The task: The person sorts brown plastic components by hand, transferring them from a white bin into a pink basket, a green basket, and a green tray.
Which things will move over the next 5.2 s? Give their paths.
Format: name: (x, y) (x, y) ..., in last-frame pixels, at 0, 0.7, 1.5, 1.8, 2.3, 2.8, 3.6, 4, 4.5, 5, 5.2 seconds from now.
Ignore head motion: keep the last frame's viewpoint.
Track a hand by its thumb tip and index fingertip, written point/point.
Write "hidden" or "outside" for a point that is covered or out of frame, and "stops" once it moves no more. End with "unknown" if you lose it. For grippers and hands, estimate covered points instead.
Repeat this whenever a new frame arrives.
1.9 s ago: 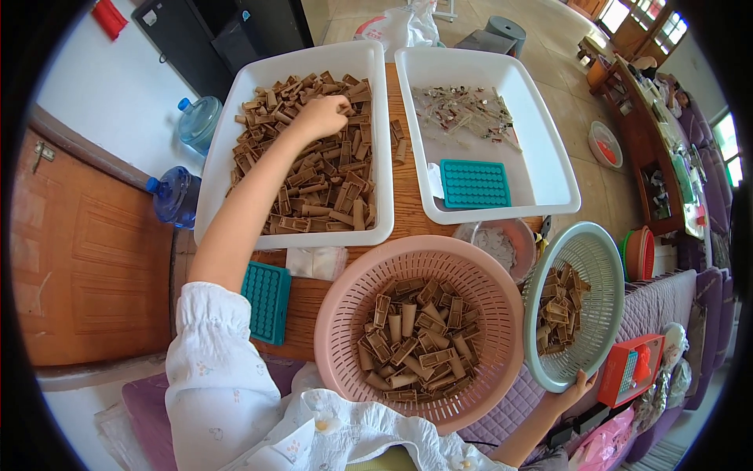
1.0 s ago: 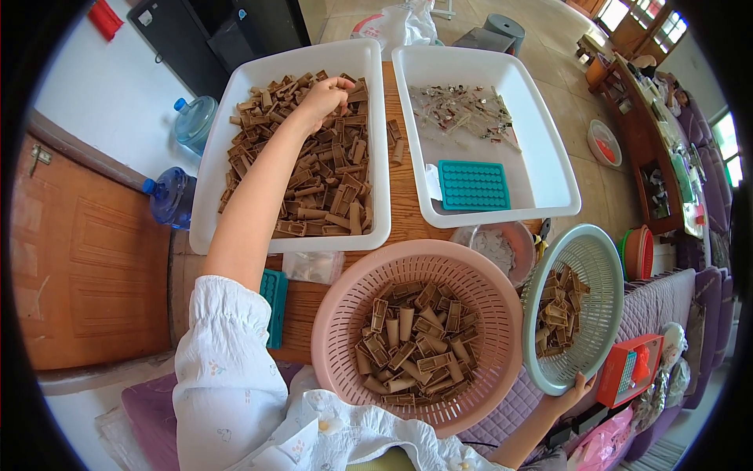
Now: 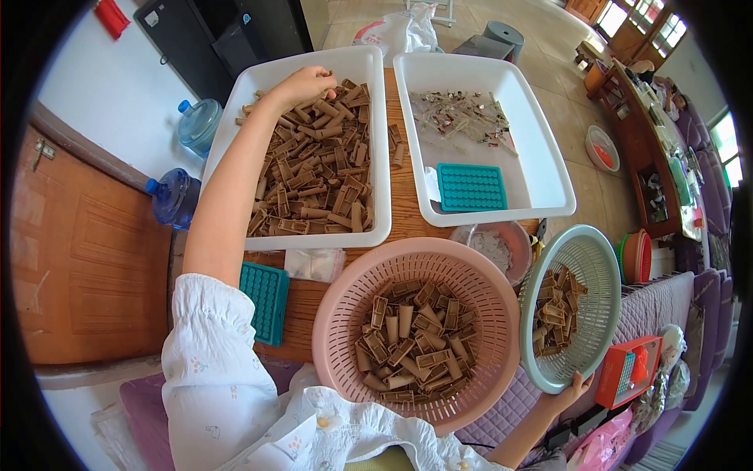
handful of brown plastic components: (331, 85) (559, 310) hidden hidden hidden hidden hidden hidden hidden hidden hidden
handful of brown plastic components: hidden hidden hidden hidden hidden (357, 91) (360, 85) (357, 92) (414, 46) (594, 261) hidden
left hand: (334, 85)/(331, 83) (596, 239)/(585, 255) (323, 122)/(333, 114) (325, 113)/(332, 101) (331, 95)/(333, 87) (359, 93)/(349, 84) (361, 91)/(358, 78) (356, 104)/(354, 91) (419, 23)/(426, 31) (604, 268)/(594, 257) (475, 211)/(465, 213)

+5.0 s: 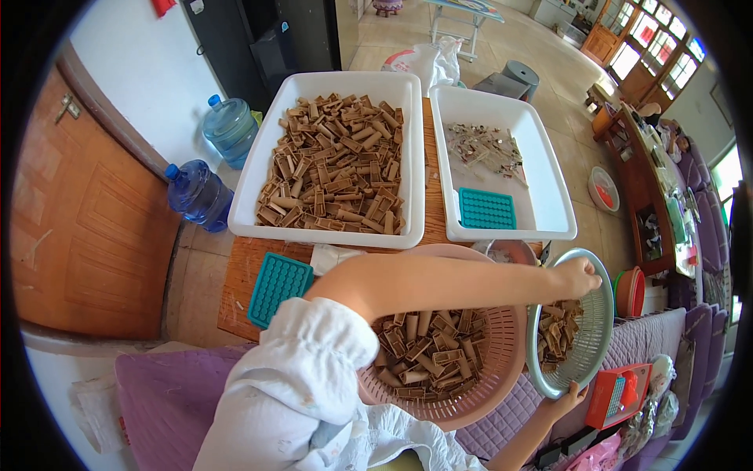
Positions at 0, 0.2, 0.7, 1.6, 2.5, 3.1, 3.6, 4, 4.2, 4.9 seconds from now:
handful of brown plastic components: hidden hidden hidden hidden hidden hidden (372, 137) (370, 187) (381, 197) (352, 193)
left hand: (599, 282)/(591, 275) (496, 227)/(485, 229) (347, 146)/(357, 139) (394, 134)/(391, 125) (389, 175)/(388, 170) (396, 163)/(387, 152) (371, 147)/(372, 142) (369, 189)/(369, 192) (380, 202)/(381, 192) (353, 209)/(350, 193)

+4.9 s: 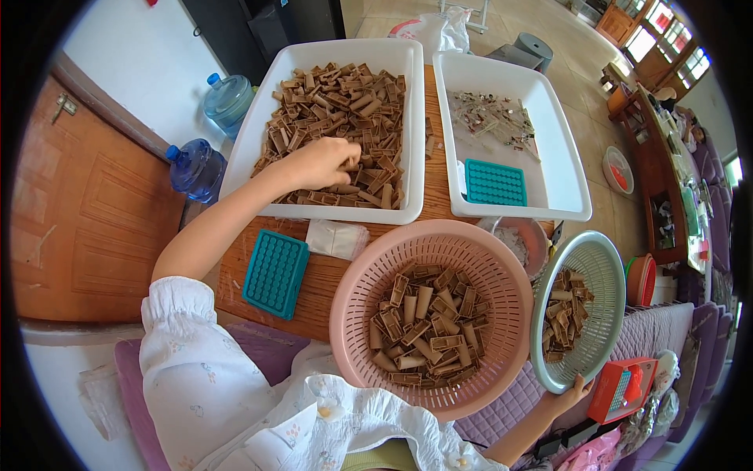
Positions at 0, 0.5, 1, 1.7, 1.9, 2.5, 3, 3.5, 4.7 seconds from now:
handful of brown plastic components: (348, 164) (352, 181) (338, 152) (508, 177) (601, 278) hidden hidden hidden hidden
left hand: (349, 181)/(345, 164) (340, 200)/(351, 180) (339, 170)/(332, 160) (518, 178)/(522, 175) (610, 292)/(603, 266) (351, 83)/(349, 81) (295, 94)/(303, 86) (289, 99)/(294, 99) (301, 98)/(308, 82)

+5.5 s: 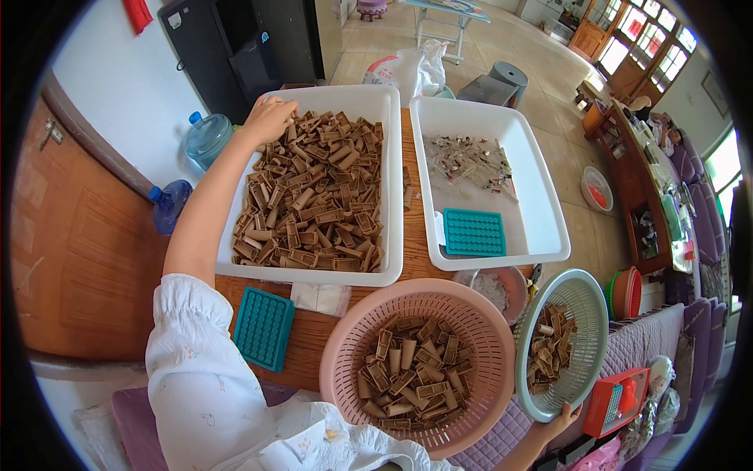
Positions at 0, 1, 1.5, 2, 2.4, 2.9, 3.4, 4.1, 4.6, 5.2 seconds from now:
handful of brown plastic components: (289, 115) (326, 121) (337, 113) (348, 106) (422, 145) (557, 245) (546, 328) hidden hidden hidden
handful of brown plastic components: hidden hidden hidden hidden hidden hidden hidden hidden (303, 167) (281, 162)
left hand: (289, 116)/(292, 110) (322, 132)/(328, 125) (353, 137)/(353, 131) (345, 115)/(346, 109) (353, 130)/(355, 131) (558, 264)/(564, 244) (539, 330)/(560, 301) (294, 161)/(298, 162) (297, 173)/(299, 163) (281, 169)/(286, 160)

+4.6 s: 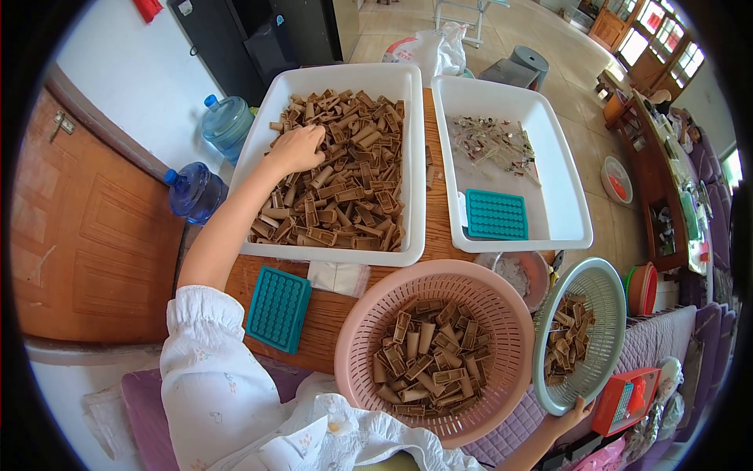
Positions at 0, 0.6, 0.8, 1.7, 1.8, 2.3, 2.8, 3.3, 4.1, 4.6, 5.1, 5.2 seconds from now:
handful of brown plastic components: (321, 145) (298, 140) (301, 160) (370, 100) (377, 95) (456, 88) (578, 320) hidden hidden hidden hidden hidden
left hand: (315, 151)/(317, 141) (299, 147)/(303, 138) (290, 177)/(302, 167) (365, 84)/(367, 80) (372, 96)/(376, 96) (464, 99)/(474, 84) (580, 320)/(611, 283) (483, 206)/(489, 209) (482, 209)/(489, 212) (425, 127)/(435, 128) (319, 127)/(319, 112) (316, 128)/(316, 110)

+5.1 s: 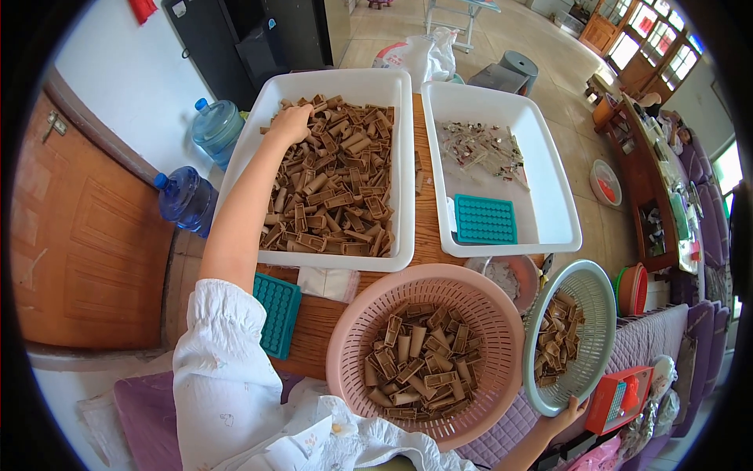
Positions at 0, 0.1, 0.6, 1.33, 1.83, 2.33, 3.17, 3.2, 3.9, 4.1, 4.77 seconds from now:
handful of brown plastic components: hidden hidden (300, 115) (295, 122) (318, 124) (317, 97) hidden hidden hidden hidden hidden
left hand: (307, 132)/(308, 117) (305, 133)/(304, 115) (300, 111)/(298, 112) (298, 118)/(295, 116) (315, 131)/(317, 119) (332, 104)/(331, 100) (455, 153)/(455, 148) (417, 119)/(414, 118) (326, 106)/(326, 101) (350, 101)/(350, 94) (363, 103)/(358, 94)

